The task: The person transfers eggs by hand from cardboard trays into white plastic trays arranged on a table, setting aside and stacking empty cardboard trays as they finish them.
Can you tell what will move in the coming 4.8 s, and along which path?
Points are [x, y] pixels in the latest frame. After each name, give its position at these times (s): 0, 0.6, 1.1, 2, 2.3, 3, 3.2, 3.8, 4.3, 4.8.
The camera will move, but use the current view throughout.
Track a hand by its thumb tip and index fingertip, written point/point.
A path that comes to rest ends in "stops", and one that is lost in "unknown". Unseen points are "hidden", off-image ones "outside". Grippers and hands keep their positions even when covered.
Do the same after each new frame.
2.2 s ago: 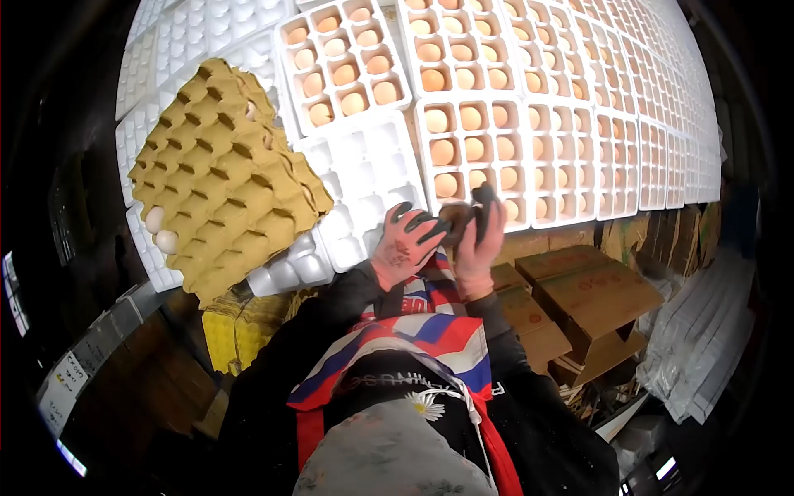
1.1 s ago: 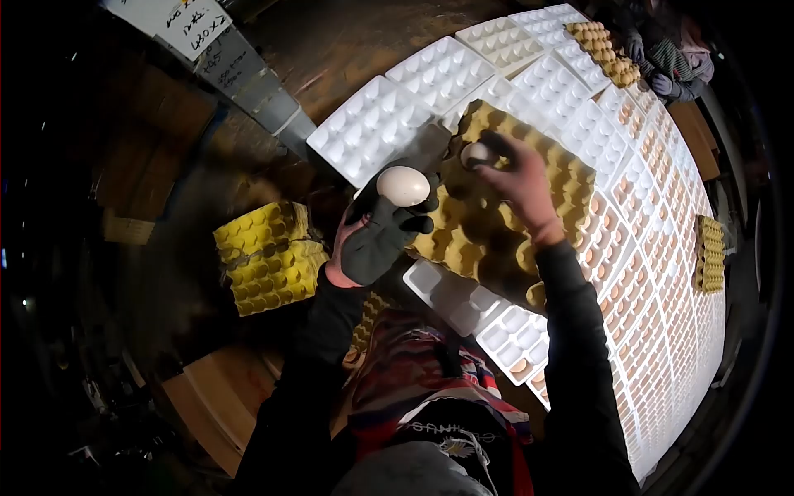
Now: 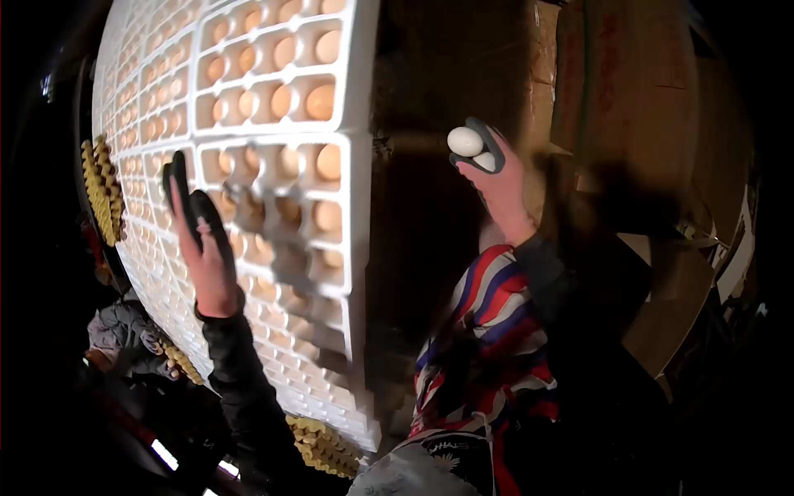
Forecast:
empty cardboard egg tray: [323, 444] [323, 444] [323, 444] [323, 444] [310, 446] [465, 394] stops
brown egg: hidden hidden hidden hidden hidden hidden hidden [281, 456] [301, 461] [306, 469]
left hand: [198, 212]/[178, 172] [255, 198]/[231, 186] [255, 192]/[227, 174] [229, 435]/[207, 430] [321, 460]/[330, 456] [502, 379]/[507, 378] [489, 376]/[503, 374] [283, 457]/[270, 457] [295, 463]/[295, 457] [294, 467]/[290, 461]
right hand: [459, 168]/[468, 127] [375, 163]/[372, 155] [353, 122]/[350, 119] [343, 448]/[338, 432] [286, 448]/[283, 435] [441, 426]/[424, 422] [436, 429]/[425, 418] [260, 436]/[254, 442] [269, 438]/[262, 439] [281, 458]/[275, 449]

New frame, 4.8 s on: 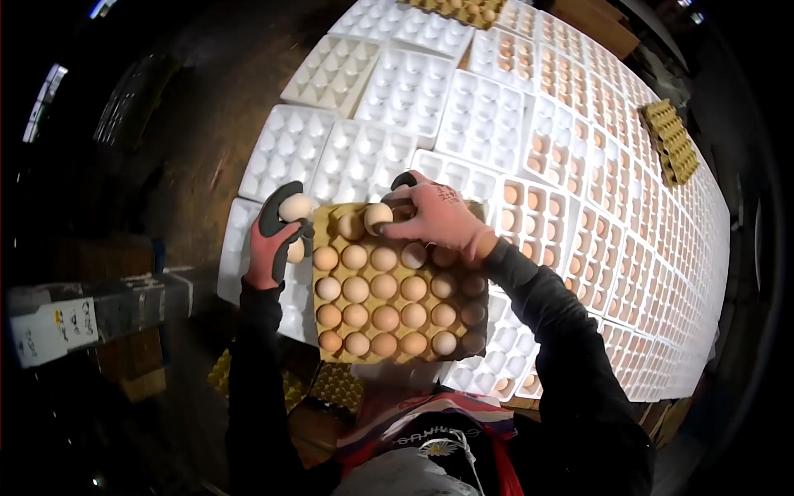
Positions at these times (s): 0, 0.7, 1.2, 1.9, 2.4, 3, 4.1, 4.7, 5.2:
cardboard tray of eggs: [397, 283] [397, 283] [397, 283] [397, 283] [409, 278] [577, 254] [597, 241] stops
brown egg: [294, 249] [454, 134] [457, 143] stops
brown egg: [295, 207] [461, 112] [461, 123] stops
brown egg: [378, 218] [468, 163] [508, 140] stops
brown egg: [402, 193] [478, 152] stops
brown egg: [325, 258] [325, 258] [325, 258] [325, 258] [331, 252] [551, 198] [583, 175] [474, 149] [457, 176]
brown egg: [355, 257] [355, 257] [355, 257] [355, 257] [360, 251] [571, 211] [600, 202] [499, 109] [431, 172]
brown egg: [383, 258] [383, 258] [383, 258] [383, 258] [389, 255] [595, 226] [640, 220] [514, 137] [449, 173]
white egg: [413, 255] [413, 255] [413, 255] [413, 255] [420, 253] [608, 234] hidden hidden hidden
brown egg: [443, 255] [443, 255] [443, 255] [443, 255] [450, 255] [623, 245] [669, 221] [632, 209] [476, 180]
brown egg: [475, 256] [475, 256] [475, 256] [475, 256] [480, 258] [635, 256] [661, 246] [620, 246] hidden
pale egg: [328, 288] [328, 288] [328, 288] [328, 288] [335, 283] [549, 229] [579, 213] stops
brown egg: [329, 315] [329, 315] [329, 315] [329, 315] [338, 312] [540, 258] [569, 233] stops
brown egg: [356, 289] [356, 289] [356, 289] [356, 289] [365, 284] [568, 241] [592, 225] stops
left hand: [303, 221]/[302, 197] [441, 139]/[465, 123] [468, 112]/[483, 87] [291, 160]/[264, 148] [308, 281]/[330, 275] [528, 252]/[528, 225] [585, 187]/[596, 164] [507, 113]/[498, 126] [449, 197]/[449, 171]
right hand: [387, 231]/[394, 205] [502, 126]/[512, 108] [533, 191]/[544, 168] [482, 174]/[490, 153] [491, 287]/[490, 264] [639, 274]/[628, 264] [678, 232]/[671, 209] [616, 236]/[632, 206] [481, 201]/[494, 181]

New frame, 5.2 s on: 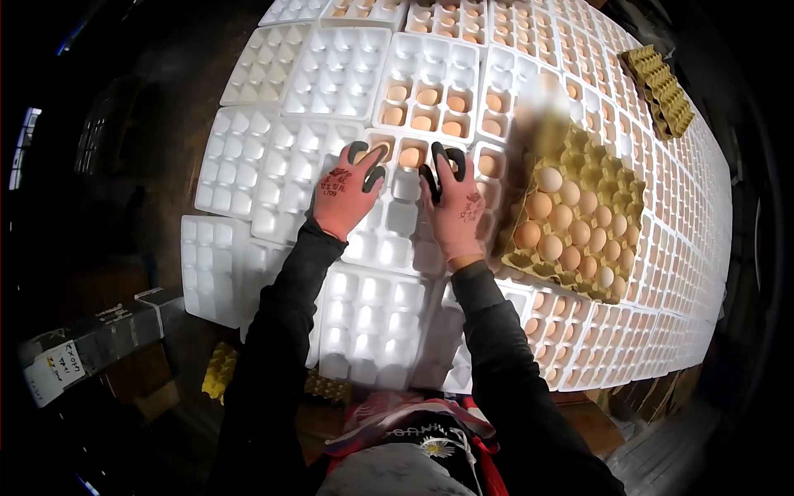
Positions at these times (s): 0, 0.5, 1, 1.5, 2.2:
brown egg: [381, 157] [378, 181] stops
brown egg: [360, 155] [384, 151] stops
brown egg: [380, 153] [414, 157] stops
pale egg: [550, 180] [550, 180] [531, 148] [444, 169] [343, 200]
brown egg: [538, 206] [538, 206] [538, 206] [554, 177] [370, 214]
brown egg: [568, 193] [573, 193] [583, 193] [594, 193] [403, 221]
left hand: [380, 181]/[378, 151] [506, 190]/[513, 141] [544, 133]/[546, 129] [542, 197]/[549, 157] [364, 231]/[359, 198]
right hand: [421, 180]/[434, 154] [579, 202]/[589, 170] [586, 214]/[591, 189] [593, 221]/[591, 196] [407, 242]/[428, 220]

